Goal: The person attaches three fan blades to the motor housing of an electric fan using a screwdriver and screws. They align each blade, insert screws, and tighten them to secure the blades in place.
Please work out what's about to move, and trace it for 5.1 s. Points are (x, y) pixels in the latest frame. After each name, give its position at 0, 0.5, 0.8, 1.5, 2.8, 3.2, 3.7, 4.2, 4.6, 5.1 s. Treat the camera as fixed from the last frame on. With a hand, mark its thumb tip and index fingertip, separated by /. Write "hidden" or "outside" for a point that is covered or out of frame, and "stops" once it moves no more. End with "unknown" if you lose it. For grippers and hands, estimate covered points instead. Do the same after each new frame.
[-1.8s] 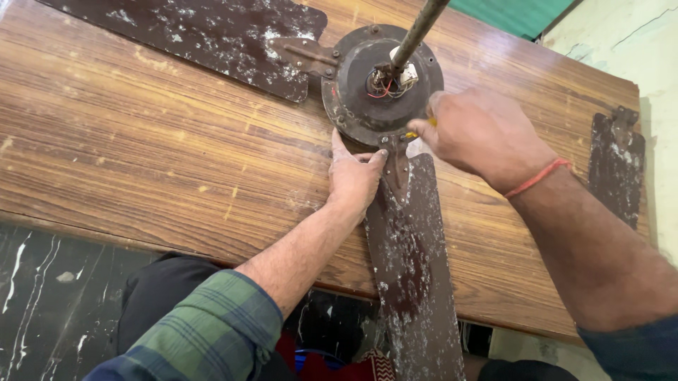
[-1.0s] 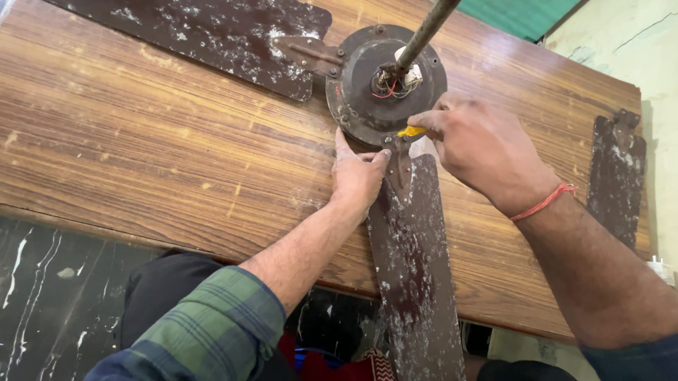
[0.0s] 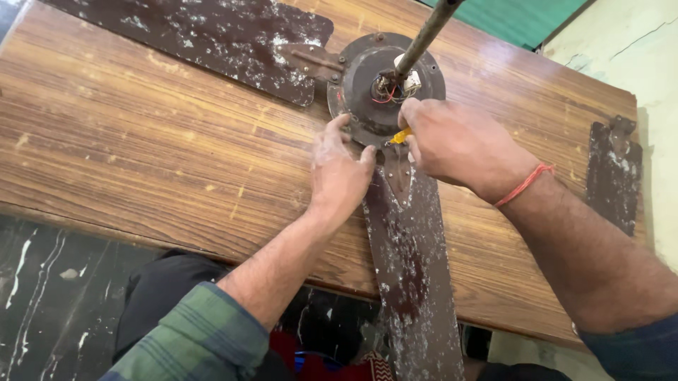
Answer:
yellow-handled screwdriver: (403, 135) (401, 128) (400, 125) (400, 128) (400, 119) (404, 114) (403, 115) (401, 116) (400, 125) (398, 128)
left hand: (374, 151)/(344, 117) (400, 133)/(390, 121) (399, 134)/(396, 108) (403, 139)/(399, 109) (399, 129)/(400, 112) (397, 128)/(396, 110) (394, 128)/(395, 110) (400, 130)/(396, 111) (402, 131)/(396, 116) (396, 133)/(400, 115)
right hand: (408, 140)/(412, 126) (390, 126)/(418, 117) (403, 118)/(428, 114) (399, 118)/(436, 121) (406, 116)/(412, 109) (391, 126)/(421, 111) (393, 127)/(422, 110) (397, 128)/(419, 112) (414, 123)/(429, 114) (409, 118)/(431, 115)

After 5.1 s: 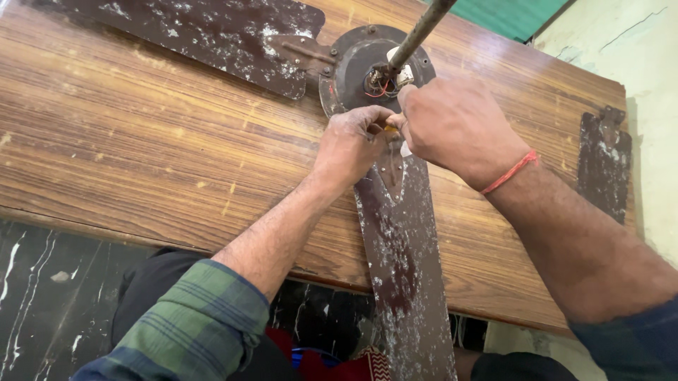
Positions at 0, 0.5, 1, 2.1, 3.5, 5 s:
yellow-handled screwdriver: (391, 128) (385, 130) (394, 135) (421, 132) (411, 135) (408, 135)
left hand: (389, 133)/(393, 116) (387, 127)/(391, 116) (383, 144)/(370, 120) (373, 160)/(351, 146) (375, 160)/(355, 151) (373, 159)/(356, 153)
right hand: (402, 118)/(424, 116) (388, 117)/(417, 124) (396, 140)/(409, 131) (428, 139)/(421, 128) (423, 142)/(413, 140) (408, 135)/(429, 135)

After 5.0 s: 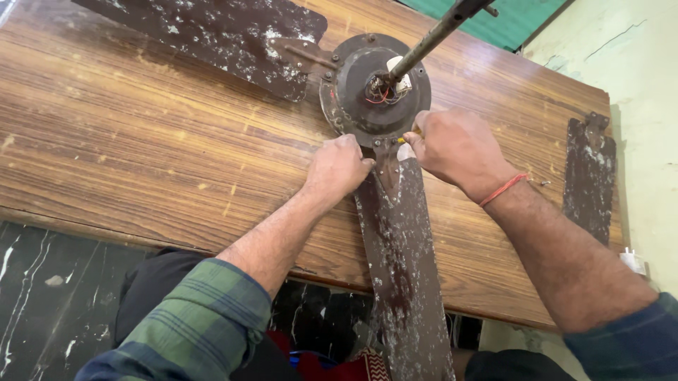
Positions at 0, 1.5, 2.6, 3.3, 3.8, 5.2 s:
yellow-handled screwdriver: (405, 139) (447, 169) (451, 164) (454, 155) (459, 158) hidden
ceiling fan motor with rod and attached blades: (375, 91) (391, 93) (371, 79) (384, 86) (379, 77) (375, 88)
left hand: (371, 162)/(355, 157) (404, 221)/(352, 181) (235, 98)/(231, 68) (366, 80)/(340, 37) (370, 130)/(361, 138) (371, 125)/(364, 130)
right hand: (405, 138)/(425, 138) (430, 188)/(440, 177) (433, 180)/(442, 172) (436, 175)/(445, 165) (451, 166)/(453, 152) (571, 221)/(586, 232)

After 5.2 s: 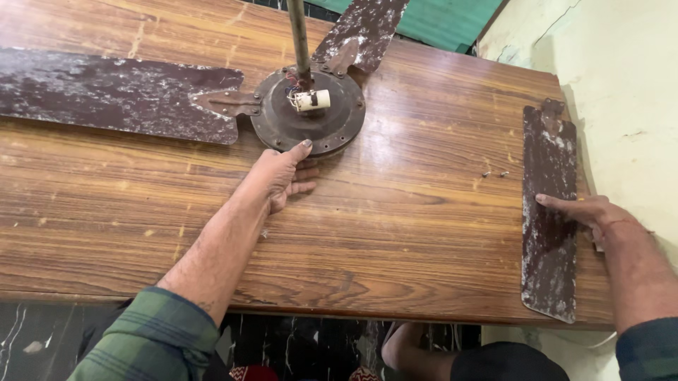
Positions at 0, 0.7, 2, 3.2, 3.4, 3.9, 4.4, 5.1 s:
yellow-handled screwdriver: hidden (578, 272) (579, 307) (378, 223) (366, 221) (367, 229) stops
brown paint-flecked fan blade: (549, 212) (544, 207) (502, 255) (343, 279) (334, 272) (340, 272) (336, 274) (335, 274)
left hand: (308, 143)/(309, 149) (310, 145)/(310, 152) (307, 151)/(307, 151) (303, 149)/(306, 156) (298, 148)/(303, 153) (297, 147)/(297, 154) (297, 150)/(296, 166) (296, 151)/(287, 172)
right hand: (541, 204)/(565, 213) (529, 263)/(580, 272) (565, 306)/(542, 311) (361, 230)/(370, 196) (351, 225)/(358, 196) (353, 227)/(360, 199) (352, 234)/(358, 205) (350, 237)/(358, 205)

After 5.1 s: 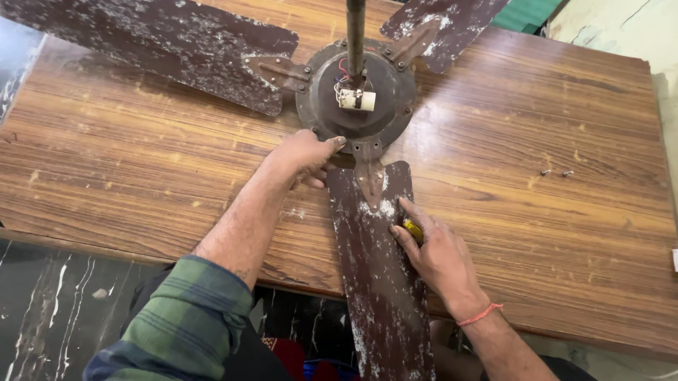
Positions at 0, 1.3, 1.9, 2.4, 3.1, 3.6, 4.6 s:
brown paint-flecked fan blade: (380, 270) (385, 268) (388, 267) (389, 268) (385, 268) (387, 282) (386, 264)
small metal screw: (546, 171) (546, 171) (546, 171) (546, 171) (546, 171) (546, 171) (349, 144)
left hand: (343, 139)/(333, 159) (354, 152)/(352, 141) (354, 153)/(352, 142) (354, 155)/(352, 143) (354, 146)/(350, 142) (512, 174)/(518, 165) (345, 144)/(350, 138)
right hand: (395, 231)/(405, 198) (400, 225)/(408, 196) (402, 227)/(408, 199) (404, 226)/(410, 198) (398, 224)/(404, 195) (400, 225)/(412, 216) (397, 224)/(403, 197)

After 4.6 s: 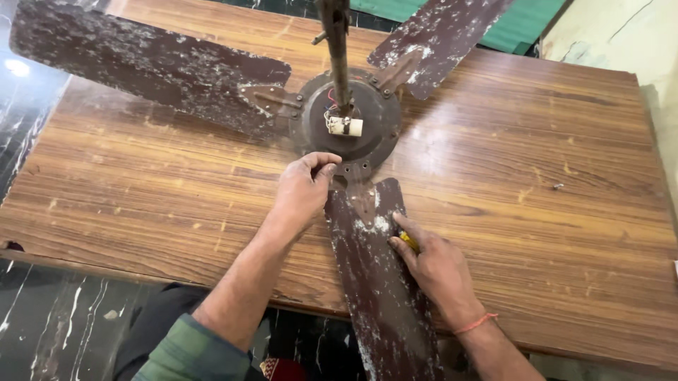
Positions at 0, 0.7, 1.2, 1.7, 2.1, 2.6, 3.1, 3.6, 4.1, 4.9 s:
yellow-handled screwdriver: (407, 239) (395, 231) (401, 229) (401, 230) (403, 228) (408, 227) (406, 227) (404, 227) stops
small metal screw: (338, 164) (344, 161) (343, 156) (343, 158) (343, 161) (343, 160) (301, 144) (305, 139) stops
left hand: (335, 164)/(341, 158) (344, 164)/(344, 154) (343, 159)/(341, 148) (343, 161)/(342, 153) (343, 162)/(343, 155) (342, 161)/(344, 154) (300, 142)/(302, 141) (305, 138)/(308, 138) (305, 139)/(310, 143) (307, 141)/(309, 144)
right hand: (389, 240)/(396, 213) (375, 237)/(394, 215) (375, 236)/(397, 204) (376, 236)/(393, 198) stops

